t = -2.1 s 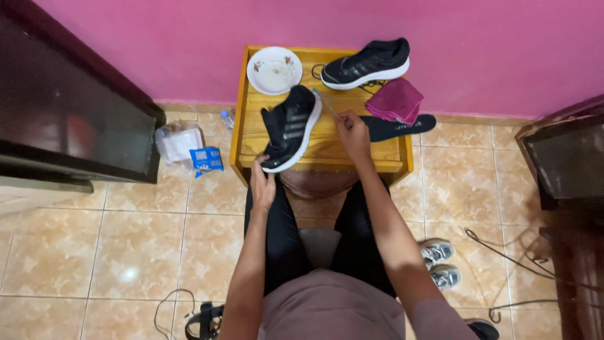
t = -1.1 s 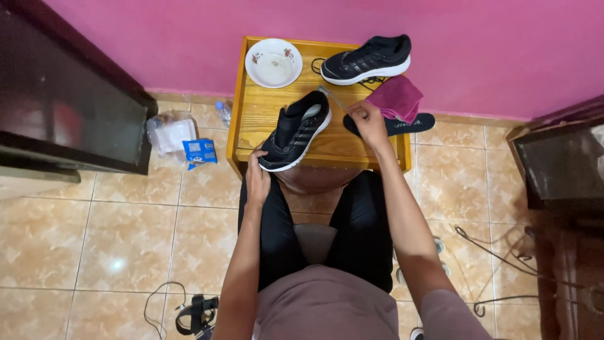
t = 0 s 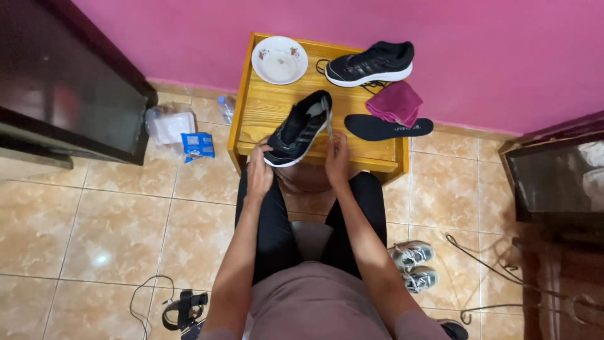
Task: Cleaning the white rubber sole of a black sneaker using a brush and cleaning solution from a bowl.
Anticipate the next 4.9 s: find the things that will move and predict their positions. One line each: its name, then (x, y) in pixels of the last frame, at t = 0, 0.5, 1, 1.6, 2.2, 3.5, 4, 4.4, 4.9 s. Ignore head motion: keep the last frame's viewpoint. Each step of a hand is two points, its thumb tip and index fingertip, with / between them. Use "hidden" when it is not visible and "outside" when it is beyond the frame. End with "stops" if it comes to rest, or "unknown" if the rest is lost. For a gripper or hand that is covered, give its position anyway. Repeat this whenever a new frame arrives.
toothbrush: (328, 121) (309, 146) (326, 136) (307, 160) (281, 167) (288, 165) (318, 163) (309, 164) (325, 148)
left hand: (264, 160)/(272, 148) (262, 160)/(261, 142) (263, 163)/(260, 144) (263, 164)/(262, 147) (265, 165)/(264, 146) (270, 167)/(273, 153) (270, 167)/(270, 150) (268, 164)/(266, 146) (274, 165)/(267, 147)
right hand: (334, 139)/(333, 134) (317, 157)/(314, 153) (338, 162)/(334, 156) (318, 184)/(313, 179) (293, 190)/(290, 177) (303, 174)/(299, 169) (331, 184)/(328, 172) (321, 187)/(318, 177) (336, 171)/(335, 160)

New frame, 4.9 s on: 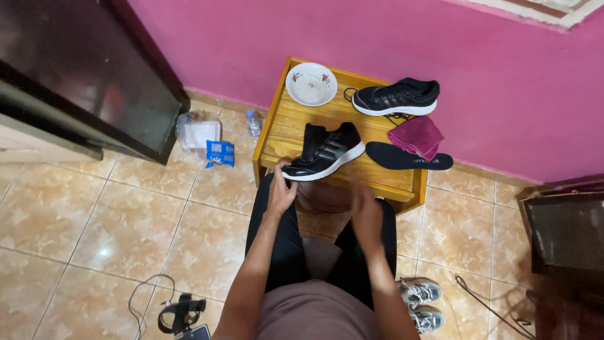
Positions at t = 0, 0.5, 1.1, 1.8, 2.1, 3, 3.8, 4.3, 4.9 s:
toothbrush: (347, 170) (359, 163) (320, 180) (309, 177) (315, 181) (300, 183) (308, 183) (350, 172) (357, 156)
right hand: (355, 193)/(355, 182) (365, 186)/(362, 175) (332, 200)/(328, 192) (328, 194)/(323, 188) (331, 195)/(329, 188) (317, 202)/(312, 190) (320, 205)/(318, 193) (356, 198)/(355, 186) (358, 176)/(359, 166)

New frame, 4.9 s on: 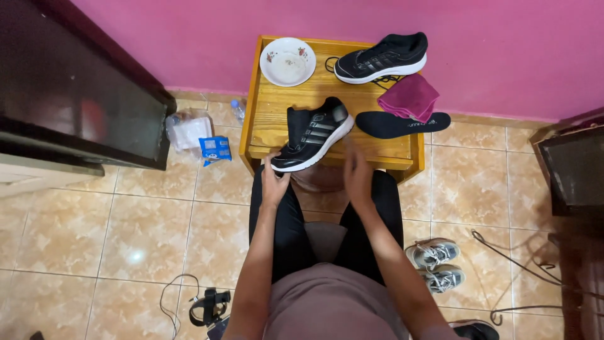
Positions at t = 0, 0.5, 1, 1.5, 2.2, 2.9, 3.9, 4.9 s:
toothbrush: (344, 132) (358, 126) (360, 120) (356, 116) (349, 129) (353, 137) (329, 151) (309, 177)
right hand: (349, 153)/(349, 142) (365, 140)/(364, 136) (370, 127)/(365, 123) (371, 134)/(367, 127) (357, 146)/(355, 137) (357, 154)/(357, 143) (344, 169)/(340, 160) (324, 190)/(317, 184)

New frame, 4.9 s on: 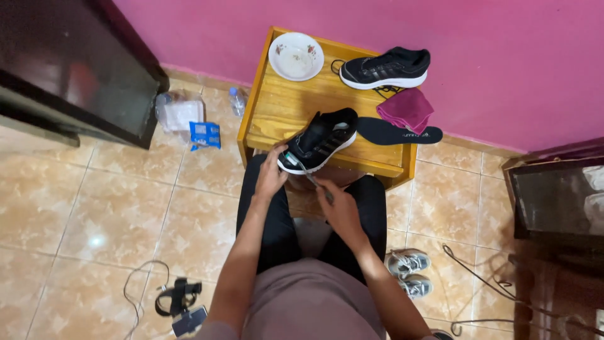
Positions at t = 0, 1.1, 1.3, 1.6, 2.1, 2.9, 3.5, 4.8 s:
black sneaker with white sole: (320, 141) (315, 131) (316, 132) (316, 132) (313, 133) (312, 132) (310, 131) (313, 137)
toothbrush: (306, 173) (296, 171) (304, 170) (307, 168) (311, 162) (334, 136) (347, 128) (351, 142)
left hand: (286, 167)/(288, 145) (291, 165)/(280, 147) (294, 165)/(283, 148) (292, 165)/(282, 147) (289, 165)/(280, 147) (288, 163)/(277, 145) stops
right hand: (320, 187)/(313, 180) (309, 195)/(307, 180) (314, 198)/(313, 183) (319, 195)/(317, 180) (324, 185)/(321, 171) (339, 155)/(340, 146) (348, 147)/(347, 141) (353, 163)/(351, 156)

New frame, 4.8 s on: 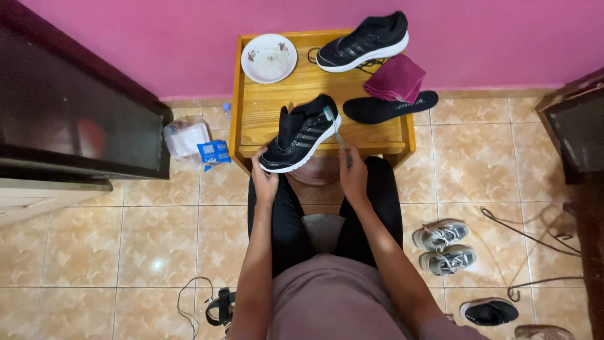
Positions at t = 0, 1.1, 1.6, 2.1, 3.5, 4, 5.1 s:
black sneaker with white sole: (301, 134) (297, 133) (301, 142) (304, 143) (306, 133) (307, 133) (289, 130)
toothbrush: (337, 130) (313, 142) (295, 176) (290, 179) (288, 183) (295, 182) (306, 155)
left hand: (275, 165)/(265, 147) (273, 169)/(264, 149) (276, 169)/(267, 147) (279, 167)/(272, 150) (288, 173)/(278, 153) (289, 172)/(281, 154) (281, 165)/(265, 157)
right hand: (344, 151)/(341, 145) (326, 163)/(323, 155) (312, 191)/(305, 181) (302, 191)/(296, 181) (307, 203)/(299, 188) (315, 202)/(308, 188) (320, 176)/(318, 166)

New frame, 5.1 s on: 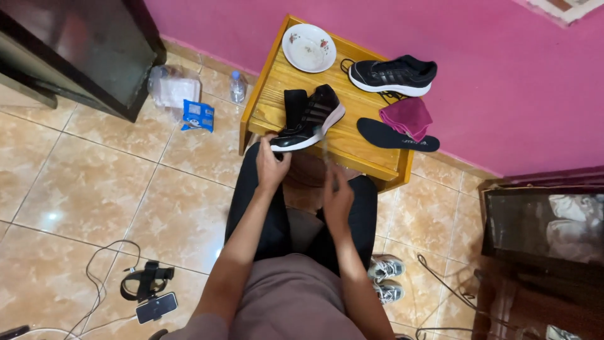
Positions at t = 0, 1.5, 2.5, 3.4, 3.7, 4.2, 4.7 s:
black sneaker with white sole: (310, 119) (313, 133) (314, 132) (315, 131) (315, 131) (314, 130) (313, 125)
toothbrush: (324, 147) (299, 158) (301, 159) (297, 162) (296, 163) (304, 164) (301, 160)
right hand: (330, 171)/(330, 162) (310, 173)/(306, 166) (309, 179)/(307, 169) (303, 180)/(300, 167) (304, 181)/(301, 168) (311, 182)/(310, 170) (312, 182)/(310, 169)

